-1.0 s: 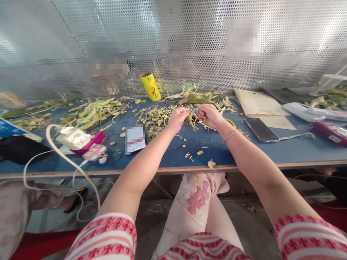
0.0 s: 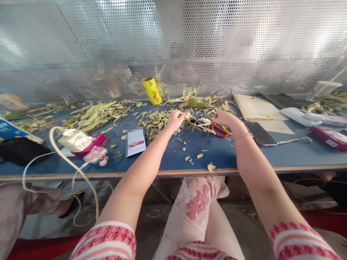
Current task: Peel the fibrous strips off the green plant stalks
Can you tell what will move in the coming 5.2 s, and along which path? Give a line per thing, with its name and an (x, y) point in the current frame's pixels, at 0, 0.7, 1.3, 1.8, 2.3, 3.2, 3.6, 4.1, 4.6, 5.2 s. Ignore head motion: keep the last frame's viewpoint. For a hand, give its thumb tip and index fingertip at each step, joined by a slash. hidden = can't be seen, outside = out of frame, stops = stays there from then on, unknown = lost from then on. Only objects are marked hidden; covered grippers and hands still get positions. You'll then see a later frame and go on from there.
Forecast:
scissors with red and yellow handles: (215, 129) (218, 122) (214, 111) (210, 112) (206, 114) (203, 115) (203, 115) (202, 115) (203, 115) (206, 109)
left hand: (184, 115)/(184, 119) (184, 128)/(181, 118) (182, 113)/(180, 114) (181, 111)/(180, 112) (185, 112)/(182, 113) (187, 112)/(183, 113) (186, 111)/(182, 112) (185, 111)/(182, 113) (184, 111)/(182, 113) (184, 111)/(184, 110)
right hand: (213, 122)/(214, 122) (217, 122)/(220, 123) (211, 116)/(221, 107) (208, 117)/(213, 107) (203, 118)/(208, 109) (199, 118)/(207, 111) (200, 119)/(206, 114) (198, 119)/(206, 114) (203, 118)/(207, 115) (200, 111)/(208, 110)

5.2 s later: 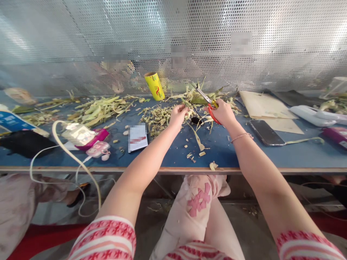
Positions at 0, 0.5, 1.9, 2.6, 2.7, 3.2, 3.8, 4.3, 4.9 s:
right hand: (203, 107)/(212, 107) (206, 109)/(216, 106) (206, 112)/(213, 104) (210, 108)/(216, 99) (209, 108)/(216, 99) (207, 111)/(213, 102) (204, 110)/(212, 104) (203, 112)/(212, 106) (209, 112)/(214, 109)

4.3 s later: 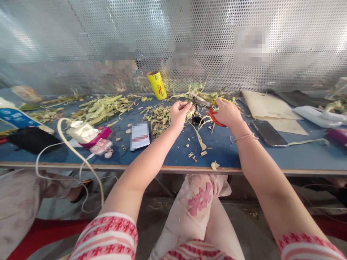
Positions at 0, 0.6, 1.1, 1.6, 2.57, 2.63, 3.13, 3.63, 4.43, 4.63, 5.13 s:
scissors with red and yellow handles: (211, 107) (210, 107) (210, 106) (209, 107) (211, 106) (215, 102) (226, 111) (232, 115) (198, 117) (195, 117) (195, 118)
short green plant stalk piece: (188, 103) (187, 103) (188, 104) (188, 105) (186, 103) (186, 102) (180, 101) (167, 98) (175, 97) (179, 98) (175, 97)
left hand: (192, 102)/(188, 104) (191, 101)/(187, 104) (191, 103)/(187, 105) (192, 103)/(189, 106) (189, 102)/(186, 103) (189, 101)/(186, 102) (184, 101)/(181, 99) (170, 98)/(167, 96) (178, 98)/(175, 97) (180, 99)/(178, 98) (177, 99)/(173, 98)
right hand: (205, 111)/(214, 105) (211, 111)/(216, 109) (210, 111)/(215, 103) (208, 111)/(215, 107) (205, 109)/(213, 106) (207, 105)/(215, 103) (224, 114)/(230, 109) (230, 119)/(232, 111) (199, 104)/(194, 125) (196, 106)/(190, 125) (196, 105)/(188, 124)

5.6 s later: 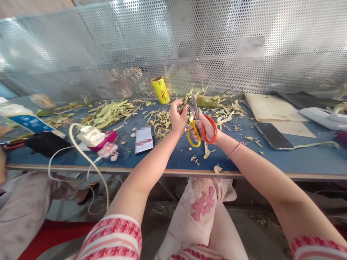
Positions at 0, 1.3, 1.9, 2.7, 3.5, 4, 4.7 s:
scissors with red and yellow handles: (198, 121) (201, 118) (204, 116) stops
left hand: (187, 104)/(183, 104) (194, 107)/(189, 109) (193, 105)/(188, 107) (193, 104)/(189, 106) (194, 104)/(189, 107) (192, 103)/(187, 107) (191, 103)/(187, 106)
right hand: (199, 109)/(188, 125) (195, 111)/(198, 124) (196, 112)/(204, 125) (200, 110)/(202, 121) (199, 107)/(203, 124) (201, 106)/(201, 123) (199, 106)/(204, 124)

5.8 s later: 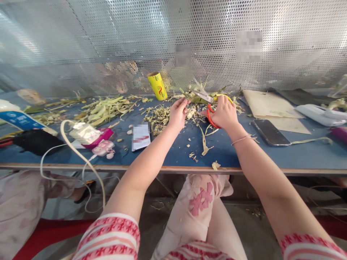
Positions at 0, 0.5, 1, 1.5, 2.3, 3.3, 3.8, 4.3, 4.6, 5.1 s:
scissors with red and yellow handles: (212, 103) (207, 108) (201, 114) (207, 108) stops
short green plant stalk piece: (187, 98) (180, 98) (178, 97) (183, 99) (187, 100) stops
left hand: (187, 98)/(187, 98) (183, 97)/(181, 97) (183, 97)/(179, 95) (187, 98)/(187, 97) (191, 101)/(191, 98) (190, 101)/(190, 97) (191, 101)/(190, 97) (191, 101)/(190, 98) (191, 102)/(191, 98) (191, 101)/(190, 96)

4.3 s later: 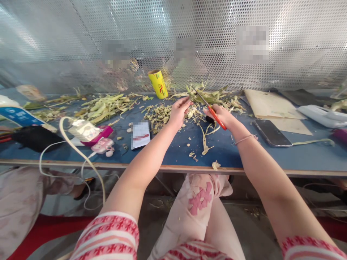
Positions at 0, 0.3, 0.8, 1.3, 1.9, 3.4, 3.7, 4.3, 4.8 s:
scissors with red and yellow handles: (210, 110) (209, 108) (210, 108) (210, 108) (213, 107) (212, 115) (212, 115) (215, 112) (225, 123)
short green plant stalk piece: (188, 98) (189, 99) (190, 98) (190, 99) (188, 101) (182, 114) (182, 114) (183, 114) (191, 104)
left hand: (191, 100)/(191, 97) (192, 100)/(193, 97) (192, 100)/(191, 94) (192, 100)/(192, 97) (187, 101)/(188, 102) (188, 110)/(184, 112) (188, 110)/(185, 112) (188, 108)/(181, 113) (190, 107)/(191, 103)
right hand: (202, 111)/(212, 115) (201, 111)/(210, 111) (202, 110)/(211, 109) (202, 110)/(212, 111) (208, 112)/(215, 106) (209, 122)/(216, 118) (208, 124)/(219, 118) (208, 117)/(219, 115) (215, 112)/(217, 108)

